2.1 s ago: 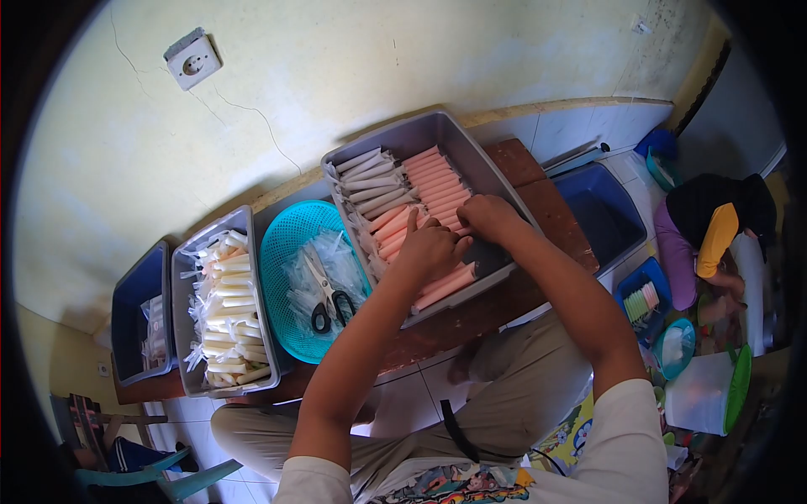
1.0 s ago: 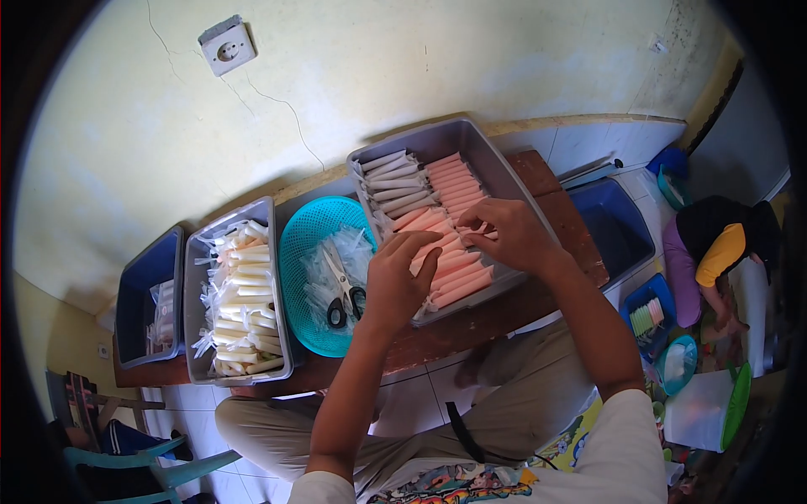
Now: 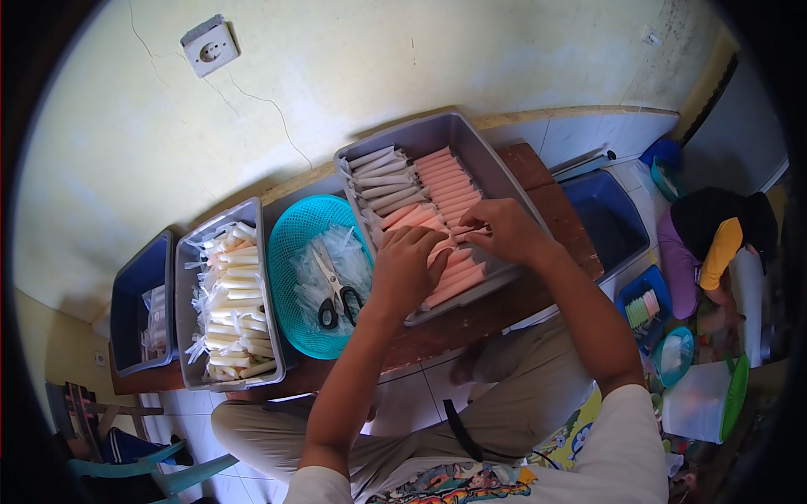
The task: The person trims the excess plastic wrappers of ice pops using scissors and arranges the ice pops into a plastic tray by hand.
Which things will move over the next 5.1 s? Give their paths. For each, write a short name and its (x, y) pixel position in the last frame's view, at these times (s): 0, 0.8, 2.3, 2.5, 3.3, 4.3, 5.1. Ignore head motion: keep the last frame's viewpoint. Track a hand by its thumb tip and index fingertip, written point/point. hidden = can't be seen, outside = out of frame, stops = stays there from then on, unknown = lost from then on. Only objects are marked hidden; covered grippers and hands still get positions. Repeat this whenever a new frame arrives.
pink ice pop: (462, 232) (474, 230) (429, 150) (426, 153) (433, 155) stops
pink ice pop: hidden hidden (471, 228) (471, 228) (471, 228) (470, 227) (467, 202)
left hand: (445, 252)/(443, 238) (464, 238)/(463, 235) (426, 168)/(431, 155) (425, 173)/(426, 164) (428, 171)/(428, 163) (463, 229)/(462, 225) (458, 209)/(459, 203)
right hand: (469, 236)/(467, 224) (486, 222)/(487, 222) (436, 149)/(438, 146) (440, 151)/(438, 151) (447, 153)/(443, 152) (480, 216)/(480, 219) (481, 197)/(478, 198)

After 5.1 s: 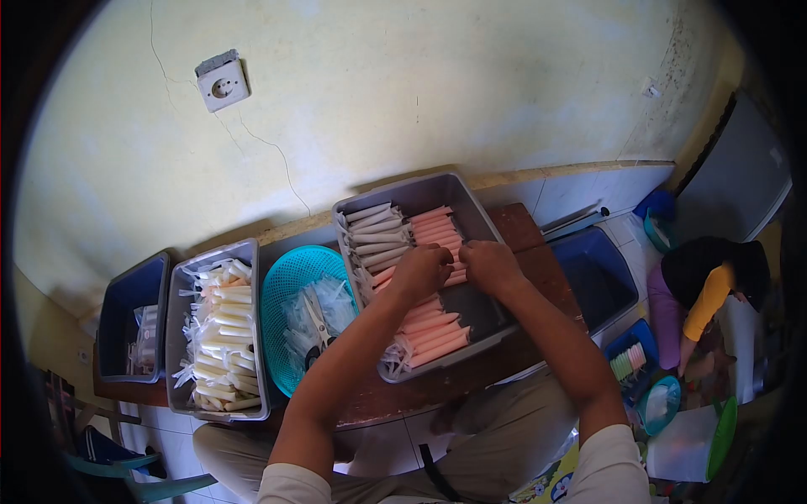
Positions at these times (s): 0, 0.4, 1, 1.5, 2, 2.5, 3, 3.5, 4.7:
pink ice pop: (456, 265) (436, 216) (426, 216) (425, 216) (428, 217) (431, 214) (431, 214) (431, 214) hidden
pink ice pop: hidden (455, 280) (455, 280) (455, 280) (455, 280) (455, 280) (457, 278) (455, 282) (433, 215)
left hand: (447, 272)/(449, 265) (424, 231)/(431, 215) (420, 241)/(425, 225) (424, 240)/(424, 223) (424, 240)/(424, 229) (441, 266)/(439, 264) (445, 281)/(441, 282) (446, 281)/(439, 281) (430, 238)/(430, 224)
right hand: (471, 261)/(468, 261) (451, 217)/(445, 215) (441, 217)/(440, 217) (441, 215)/(439, 213) (443, 216)/(441, 214) (468, 261)/(463, 258) (465, 268)/(464, 271) (464, 274)/(463, 273) (445, 220)/(445, 221)

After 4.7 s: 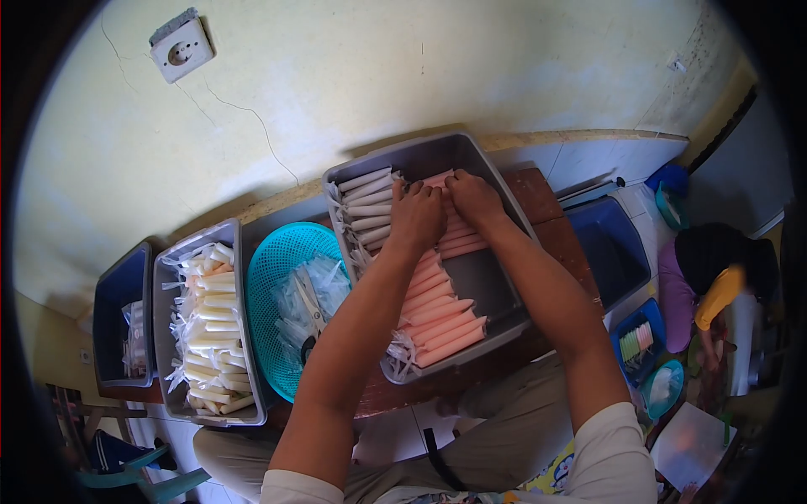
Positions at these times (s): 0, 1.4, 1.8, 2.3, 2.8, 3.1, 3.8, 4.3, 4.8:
pink ice pop: (464, 249) (464, 249) (464, 249) (464, 247) (464, 240) (457, 200) (442, 191) stops
left hand: (438, 208)/(437, 191) (445, 218)/(448, 198) (455, 240)/(454, 230) (444, 247)/(444, 249) (451, 249)/(447, 243) (444, 221)/(445, 210) (436, 216)/(435, 209) (434, 218)/(431, 213) (437, 214)/(437, 211)
right hand: (454, 186)/(454, 187) (459, 194)/(451, 180) (478, 236)/(470, 228) (476, 234)/(474, 236) (476, 236)/(475, 232) (476, 208)/(471, 203) (460, 193)/(460, 193) stops

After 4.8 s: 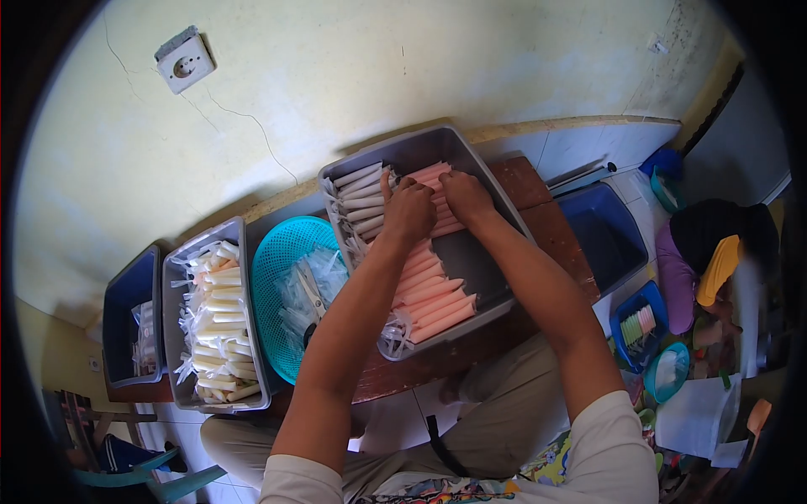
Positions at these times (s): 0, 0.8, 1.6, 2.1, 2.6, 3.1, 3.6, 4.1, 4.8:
pale grey ice pop: hidden hidden hidden hidden hidden hidden (382, 219) (385, 219) (368, 210)
pink ice pop: (449, 229) (448, 228) (440, 198) (437, 191) (437, 195) (435, 192) hidden hidden hidden
left hand: (426, 204)/(427, 201) (432, 226)/(427, 229) (431, 203)/(430, 205) (428, 211)/(432, 201) (425, 210)/(426, 210) (420, 195)/(429, 190) (363, 222)/(365, 212) (360, 229)/(365, 221) (355, 223)/(352, 206)
right hand: (449, 183)/(447, 184) (460, 217)/(460, 220) (455, 196)/(450, 194) (448, 186)/(446, 186) (450, 186)/(450, 190) (443, 189)/(440, 187) (399, 220)/(399, 208) (400, 226)/(401, 211) (396, 210)/(394, 197)

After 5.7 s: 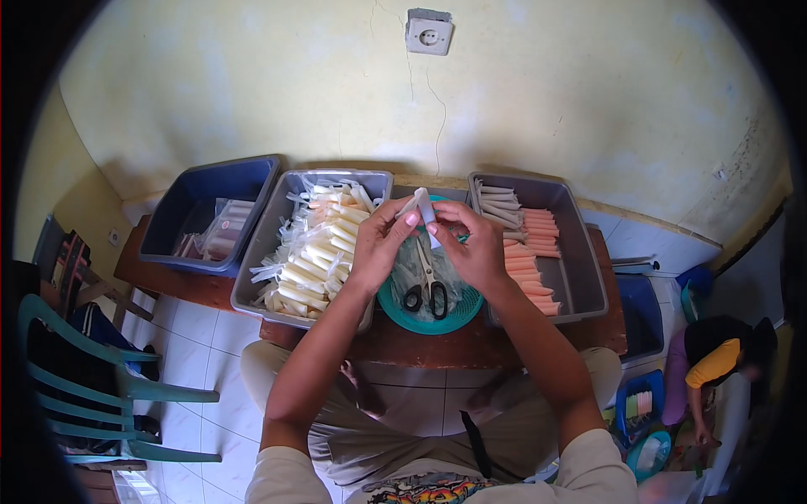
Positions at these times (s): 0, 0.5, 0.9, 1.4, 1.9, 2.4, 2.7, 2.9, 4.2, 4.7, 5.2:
black-handled scissors: (426, 277) (426, 277) (427, 273) (426, 274) (431, 270) (426, 276) (432, 270) (434, 267) (434, 278) (442, 271) (431, 272)
pale grey ice pop: (427, 217) (412, 221) (397, 225) (402, 235) (395, 227) (378, 224) (393, 237) (398, 240) (398, 250) (396, 248) (398, 243)
left hand: (413, 213)/(421, 200) (414, 235)/(416, 220) (398, 241)/(394, 230) (402, 252)/(396, 239) (394, 244)/(390, 227) (376, 238)/(375, 214) (388, 251)/(389, 228) (391, 252)/(394, 230) (387, 260)/(396, 241) (385, 260)/(393, 241) (384, 256)/(392, 235)
right hand: (429, 225)/(433, 204) (420, 225)/(422, 207) (420, 284)/(430, 265) (414, 300)/(430, 273) (424, 296)/(434, 257) (422, 325)/(419, 254) (419, 309)/(427, 241) (420, 304)/(430, 241) (418, 304)/(431, 257) (422, 281)/(440, 248) (418, 294)/(434, 258)

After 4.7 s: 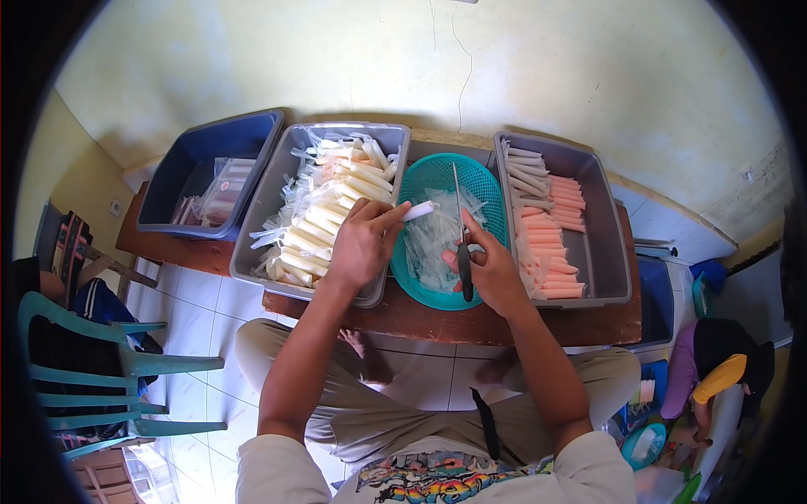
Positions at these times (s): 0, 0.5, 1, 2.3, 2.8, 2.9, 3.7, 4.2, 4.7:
black-handled scissors: (463, 239) (448, 236) (442, 238) (435, 237) stops
pale grey ice pop: (414, 213) (416, 207) (420, 210) (557, 223) (605, 207) (607, 207) (576, 221) (565, 229) (567, 230)
left hand: (400, 226)/(410, 205) (400, 222)/(409, 199) (405, 226)/(415, 204) (544, 247)/(554, 220) (608, 208)/(607, 189) (610, 208)/(608, 192) (575, 216)/(570, 212) (573, 237)/(561, 231) (572, 239)/(557, 237)
right hand: (442, 254)/(462, 215) (434, 261)/(453, 222) (430, 266)/(449, 229) (562, 233)/(560, 217) (607, 213)/(609, 205) (611, 212)/(615, 204) (585, 226)/(582, 222) (575, 228)/(571, 230) (576, 227)/(574, 228)

